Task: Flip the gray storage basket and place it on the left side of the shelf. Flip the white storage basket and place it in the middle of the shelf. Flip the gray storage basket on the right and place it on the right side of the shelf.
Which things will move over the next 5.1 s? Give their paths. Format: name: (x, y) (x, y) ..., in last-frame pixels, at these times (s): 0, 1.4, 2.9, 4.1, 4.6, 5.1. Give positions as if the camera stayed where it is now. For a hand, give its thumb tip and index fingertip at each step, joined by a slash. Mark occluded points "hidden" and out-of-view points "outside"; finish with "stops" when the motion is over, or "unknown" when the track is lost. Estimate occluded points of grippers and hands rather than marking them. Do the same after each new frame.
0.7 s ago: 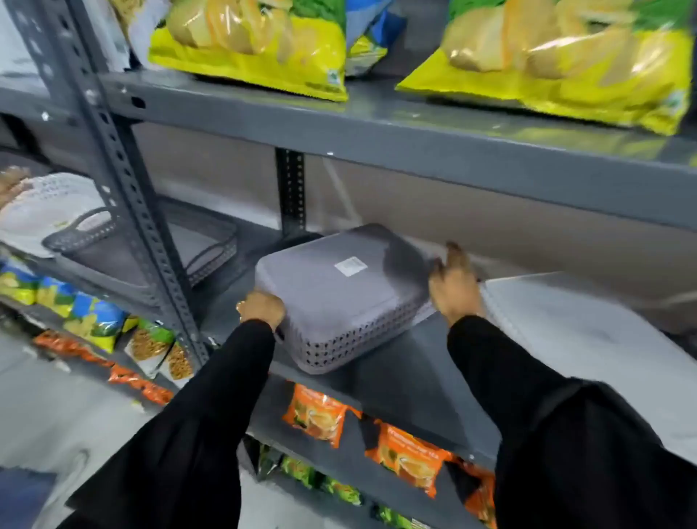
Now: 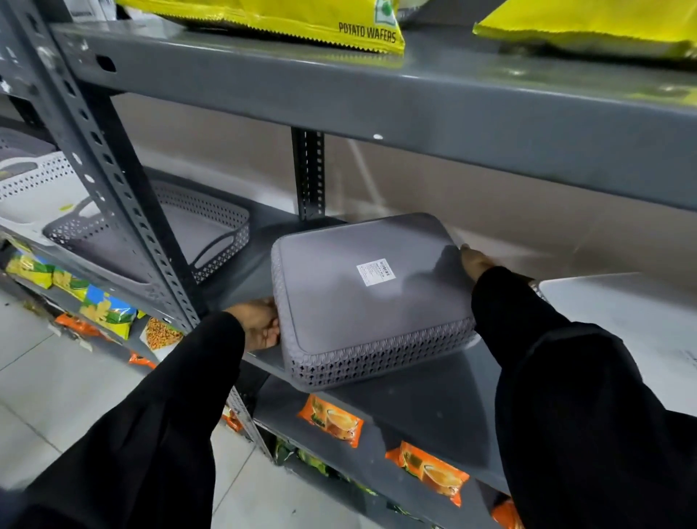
gray perforated storage basket: (374, 299) (358, 314) (338, 305) stops
white perforated storage basket: (637, 327) (637, 327) (631, 392) (635, 430) (678, 462) outside
left hand: (273, 313)/(290, 310) (260, 251)/(277, 258) (577, 256)/(549, 282) (510, 294)/(498, 318) (574, 349)/(545, 330) outside
right hand: (468, 245)/(471, 255) (482, 315)/(478, 315) outside outside outside outside

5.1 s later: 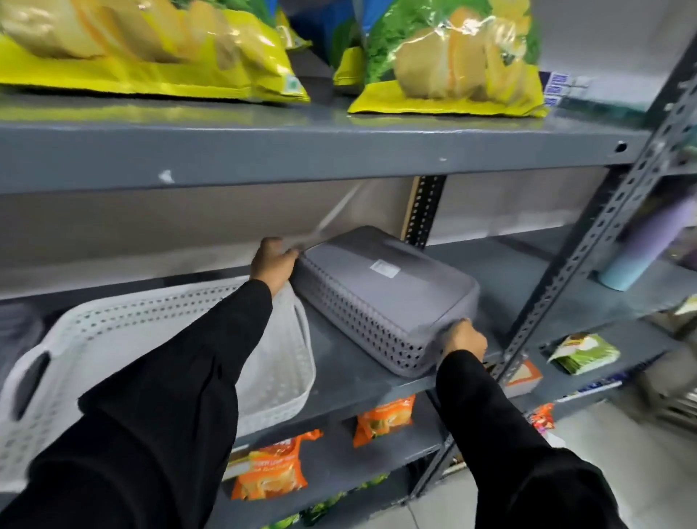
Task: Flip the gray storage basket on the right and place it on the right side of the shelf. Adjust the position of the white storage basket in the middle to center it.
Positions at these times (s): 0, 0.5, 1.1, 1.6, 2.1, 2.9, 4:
gray perforated storage basket: (15, 340) (15, 340) (15, 340) (15, 340) (15, 340) (15, 340) outside
white perforated storage basket: (142, 365) (142, 365) (142, 365) (142, 365) (142, 365) (185, 364) (178, 316)
gray perforated storage basket: (383, 297) (382, 299) (388, 255) (399, 304) (394, 314) (402, 312) (362, 281)
left hand: (294, 249)/(294, 249) (315, 215)/(307, 241) (291, 213)/(300, 218) (315, 251)/(304, 279) (308, 247)/(299, 280) (16, 376)/(20, 359) (52, 311)/(52, 319)
right hand: (462, 322)/(453, 336) (475, 300)/(464, 313) (481, 236)/(473, 238) (494, 234)/(490, 262) (461, 259)/(477, 282) (307, 322)/(310, 317) (283, 280)/(285, 279)

